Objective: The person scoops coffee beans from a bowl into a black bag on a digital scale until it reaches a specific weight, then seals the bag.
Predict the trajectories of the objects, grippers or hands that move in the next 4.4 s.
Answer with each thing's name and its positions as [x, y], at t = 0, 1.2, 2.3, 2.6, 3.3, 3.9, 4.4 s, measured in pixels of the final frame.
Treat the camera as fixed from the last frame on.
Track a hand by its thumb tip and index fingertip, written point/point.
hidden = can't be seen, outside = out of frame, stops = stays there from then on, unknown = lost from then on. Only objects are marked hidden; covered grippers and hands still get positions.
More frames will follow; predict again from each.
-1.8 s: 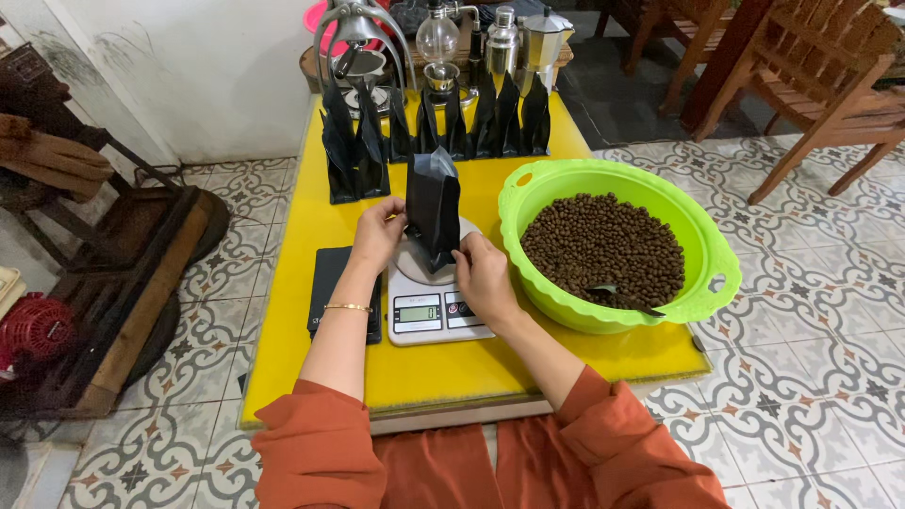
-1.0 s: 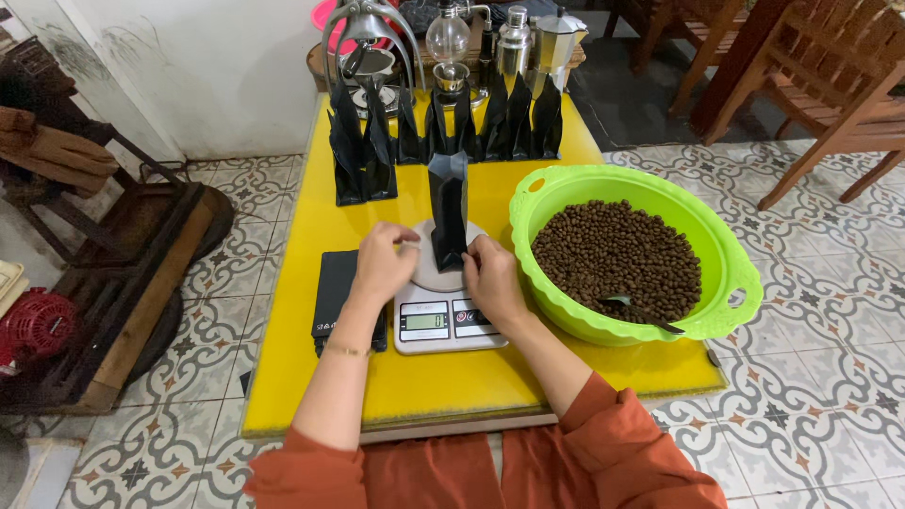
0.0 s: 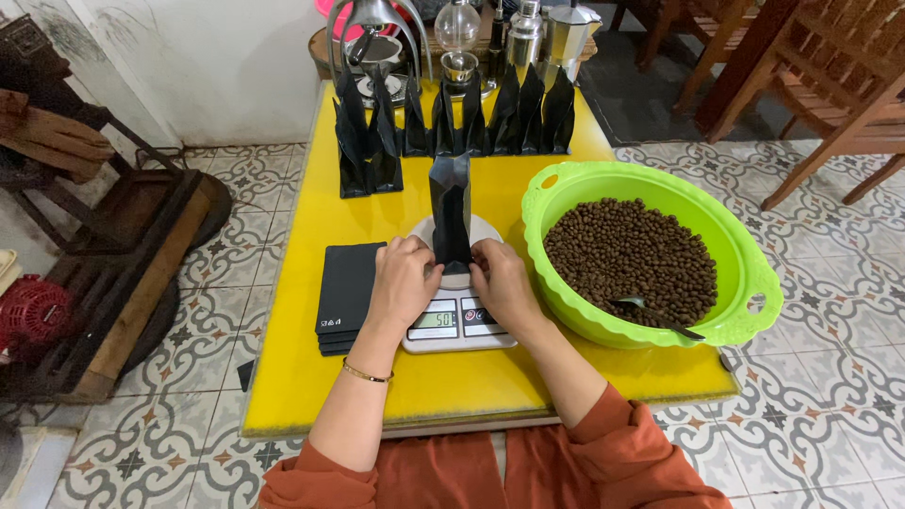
metal spoon: [656, 317] [624, 296] [597, 281] [603, 273] [609, 201] [501, 153] [499, 152]
left hand: [444, 269]/[435, 269] [429, 251]/[428, 266] [438, 255]/[432, 255] stops
right hand: [473, 268]/[472, 254] [617, 337]/[604, 321] [616, 270]/[604, 277] [633, 269]/[621, 263] [649, 201]/[638, 217] [528, 146]/[515, 146] [525, 145]/[516, 145]

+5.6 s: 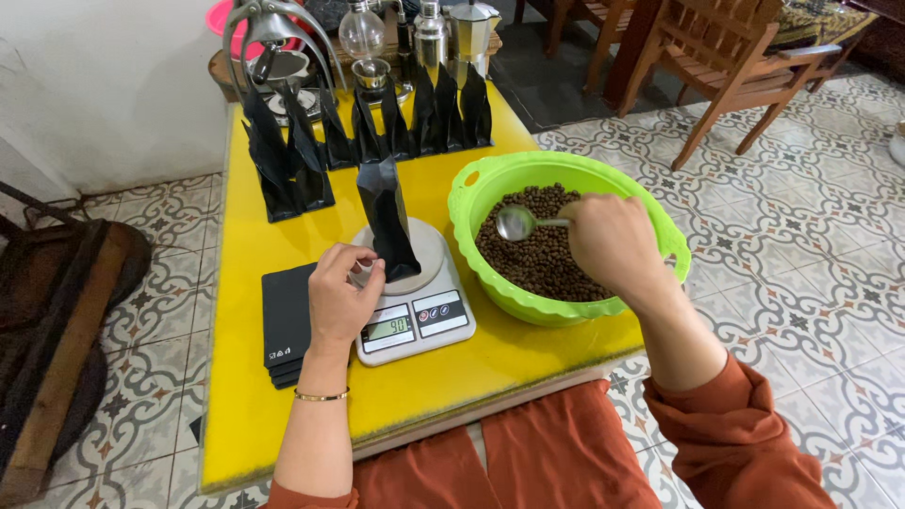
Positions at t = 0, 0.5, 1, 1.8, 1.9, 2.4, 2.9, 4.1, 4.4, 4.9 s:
metal spoon: [547, 222] [544, 261] [546, 259] [550, 249] [540, 257] [547, 250] [560, 226] [418, 151] [429, 145] [549, 224]
right hand: [581, 220]/[566, 231] [571, 257]/[561, 263] [576, 261]/[563, 261] [581, 250]/[561, 248] [571, 253]/[550, 254] [577, 248]/[562, 242] [598, 225]/[582, 219] [450, 148]/[435, 143] [469, 136]/[444, 135] [583, 223]/[562, 218]

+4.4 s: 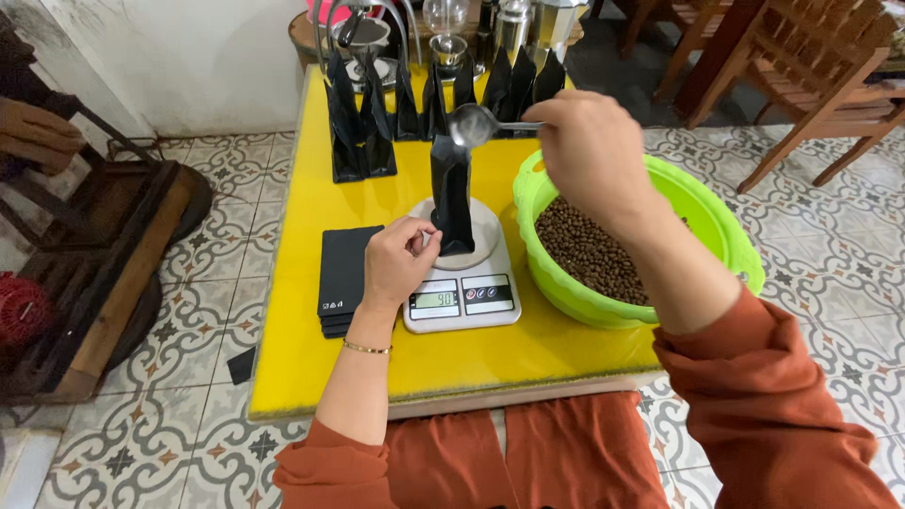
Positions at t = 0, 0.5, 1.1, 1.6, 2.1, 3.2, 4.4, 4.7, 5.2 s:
metal spoon: [512, 126] [614, 225] [603, 224] [607, 234] [615, 232] [500, 134] [507, 129] [508, 124] [472, 145]
right hand: [555, 121]/[528, 118] [652, 229]/[629, 220] [634, 222]/[616, 227] [640, 239]/[625, 231] [653, 235]/[640, 225] [537, 132]/[516, 126] [545, 135]/[527, 121] [546, 129]/[528, 116] [499, 130]/[502, 145]

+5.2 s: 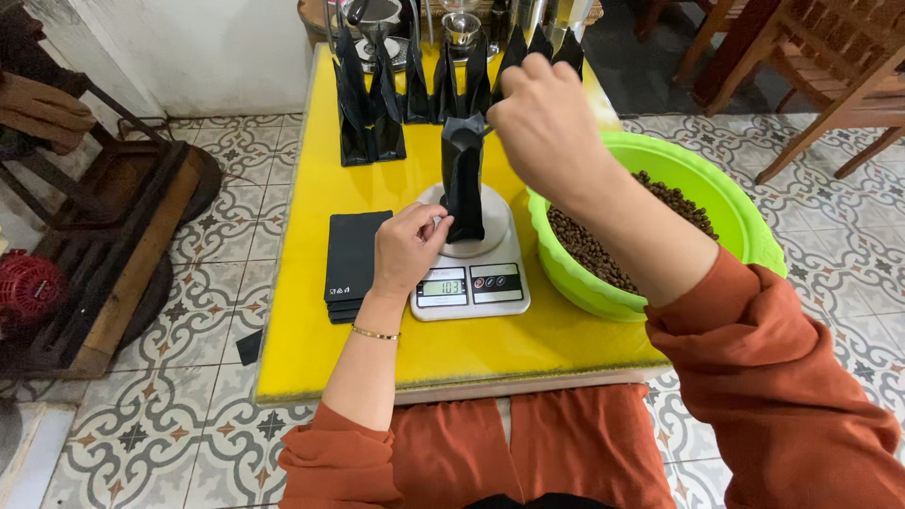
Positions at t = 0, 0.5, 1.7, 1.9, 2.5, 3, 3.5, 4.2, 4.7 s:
metal spoon: [485, 129] [502, 124] [525, 112] [527, 109] [526, 111] [581, 154] [613, 205] [611, 213] [611, 214]
right hand: [514, 113]/[516, 129] [544, 116]/[521, 119] [569, 109]/[545, 103] [573, 106]/[549, 104] [571, 109]/[547, 106] [623, 153]/[608, 155] [661, 212]/[645, 212] [655, 221]/[641, 223] [656, 223]/[640, 223]

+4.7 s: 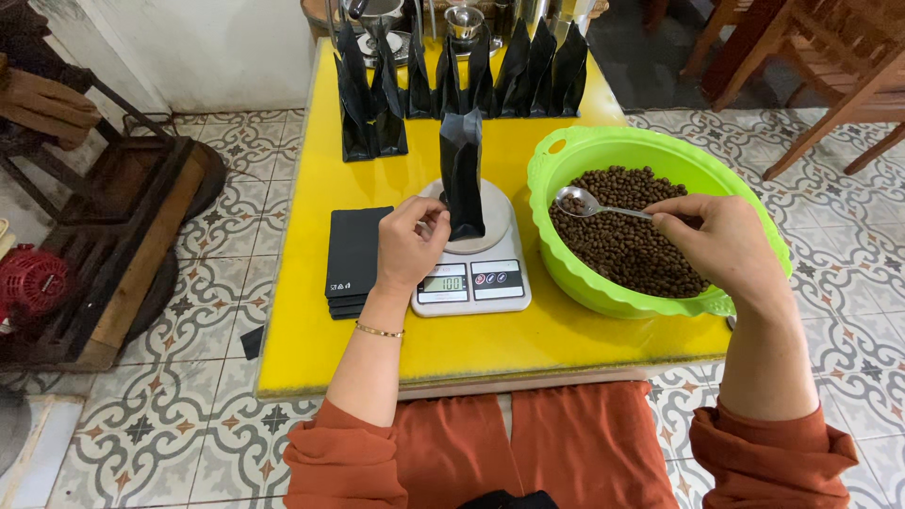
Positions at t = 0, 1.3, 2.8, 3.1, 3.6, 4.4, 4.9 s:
metal spoon: [614, 211] [549, 114] [525, 115] [549, 118] [561, 128] [510, 117] [509, 117]
right hand: [660, 219]/[644, 220] [586, 113]/[579, 109] [564, 106]/[556, 110] [591, 113]/[583, 119] [606, 124]/[599, 133] [546, 117]/[535, 115] [548, 116]/[536, 119]

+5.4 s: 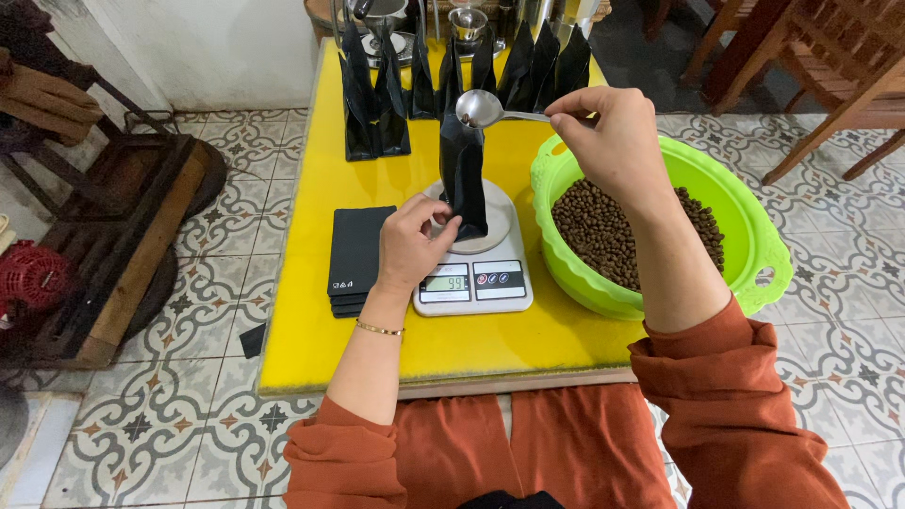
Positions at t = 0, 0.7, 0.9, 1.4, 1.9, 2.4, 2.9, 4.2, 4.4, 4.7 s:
metal spoon: [518, 115] [517, 116] [517, 115] [518, 115] [519, 115] [531, 114] [654, 231] [687, 282] stops
left hand: [457, 219]/[450, 217] [454, 217]/[452, 219] [454, 216]/[450, 219] [454, 220]/[448, 219] [445, 214]/[445, 219] [439, 210]/[441, 218] [410, 198]/[420, 209] [415, 195]/[425, 192] [431, 202]/[439, 196] [430, 198]/[440, 192]
right hand: [560, 117]/[547, 118] [557, 117]/[546, 122] [558, 117]/[545, 121] [560, 118]/[546, 121] [560, 116]/[547, 120] [573, 116]/[560, 117] [706, 236]/[688, 222] [521, 276]/[510, 246] [482, 228]/[493, 201] [484, 211]/[488, 206]

